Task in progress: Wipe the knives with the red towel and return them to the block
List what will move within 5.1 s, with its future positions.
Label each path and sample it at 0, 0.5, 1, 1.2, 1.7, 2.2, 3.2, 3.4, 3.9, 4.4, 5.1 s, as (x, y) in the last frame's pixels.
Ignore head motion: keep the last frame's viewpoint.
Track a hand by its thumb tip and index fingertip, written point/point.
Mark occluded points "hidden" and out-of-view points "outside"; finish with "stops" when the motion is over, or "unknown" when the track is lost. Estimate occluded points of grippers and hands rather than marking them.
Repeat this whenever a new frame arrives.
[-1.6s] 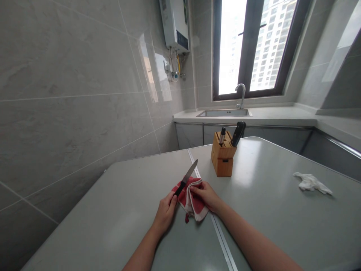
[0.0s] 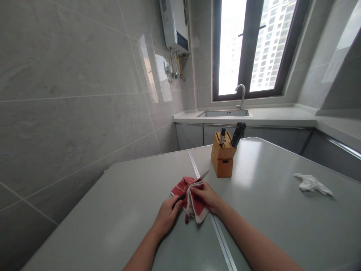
small black-handled knife: (192, 187) (191, 186) (190, 185) (189, 185) (186, 183) (190, 186) (189, 185) (189, 185) (185, 183) (188, 184) (191, 187)

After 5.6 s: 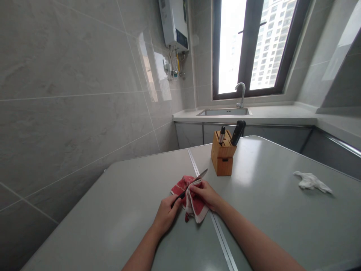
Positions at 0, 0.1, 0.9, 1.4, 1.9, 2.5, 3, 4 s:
right hand: (191, 187)/(191, 187) (191, 187)/(191, 187) (191, 187)/(191, 186) (191, 186)/(191, 187) (190, 187)/(189, 186) (192, 185)/(191, 185) (191, 187)/(190, 187) (187, 196)/(185, 191)

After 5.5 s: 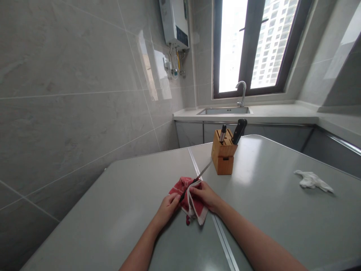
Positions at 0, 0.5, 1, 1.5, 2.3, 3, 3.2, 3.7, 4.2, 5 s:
small black-handled knife: (195, 181) (195, 179) (194, 179) (194, 179) (191, 178) (191, 178) (191, 178) (188, 177) (189, 176) (194, 178)
left hand: (181, 195)/(179, 206) (181, 195)/(182, 206) (184, 198)/(182, 204) (186, 202)/(184, 209) (186, 202)/(187, 207) (185, 199)/(185, 207) (183, 198)/(182, 208) (180, 194)/(180, 206) (179, 194)/(180, 205) (183, 198)/(182, 208)
right hand: (190, 189)/(189, 188) (192, 184)/(189, 186) (193, 183)/(190, 183) (190, 187)/(188, 187) (185, 196)/(183, 194) (186, 194)/(184, 193) (186, 193)/(184, 194) (187, 190)/(186, 193) (185, 196)/(184, 193) (186, 195)/(187, 192)

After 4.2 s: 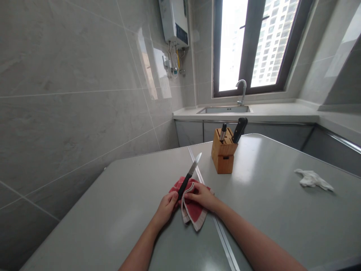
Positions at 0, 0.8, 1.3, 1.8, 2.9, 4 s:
left hand: (178, 193)/(180, 204) (183, 197)/(182, 207) (185, 199)/(183, 208) (186, 201)/(181, 209) (178, 192)/(179, 203) (185, 198)/(187, 197)
right hand: (185, 195)/(184, 192) (186, 194)/(187, 191) (193, 180)/(191, 179) (192, 184)/(190, 181) (186, 195)/(185, 191) (188, 189)/(189, 186)

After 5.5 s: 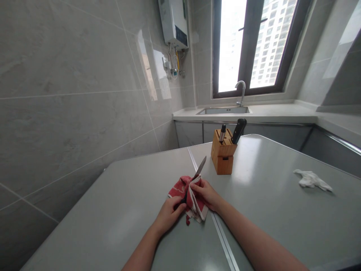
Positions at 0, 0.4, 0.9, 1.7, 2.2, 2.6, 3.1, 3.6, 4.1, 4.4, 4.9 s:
red towel with white trim: (190, 197) (190, 199) (190, 202) (191, 203) (191, 202) (191, 199) (190, 198) (190, 200) (190, 201) (190, 203) (191, 205)
left hand: (187, 204)/(186, 209) (188, 206)/(184, 210) (188, 209)/(182, 209) (186, 203)/(183, 207) (184, 200)/(183, 207) (182, 198)/(180, 207) stops
right hand: (192, 185)/(190, 184) (189, 189)/(189, 189) (186, 196)/(185, 192) (185, 197)/(183, 192) (187, 192)/(185, 191) (189, 187)/(188, 189) (194, 182)/(191, 181) (192, 187)/(190, 186) (188, 194)/(187, 190) (186, 197)/(185, 192) (183, 200)/(182, 194)

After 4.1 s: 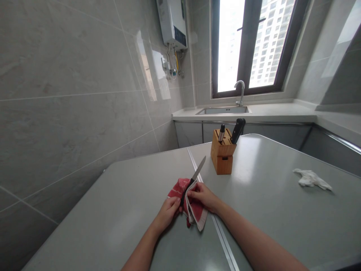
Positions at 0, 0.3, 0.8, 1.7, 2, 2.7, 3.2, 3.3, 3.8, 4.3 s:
small black-handled knife: (192, 180) (192, 180) (192, 179) (193, 177) (191, 180) (168, 138) (233, 113) (235, 117) (234, 117) (241, 121)
left hand: (182, 197)/(181, 212) (182, 197)/(180, 210) (181, 197)/(179, 210) (182, 197)/(180, 207) (176, 195)/(177, 200) (144, 150)/(146, 159) (232, 101)/(223, 112) (237, 104)/(228, 114) (240, 107)/(231, 116) (248, 110)/(238, 120)
right hand: (188, 194)/(186, 190) (186, 198)/(185, 192) (183, 201)/(182, 195) (187, 188)/(188, 191) stops

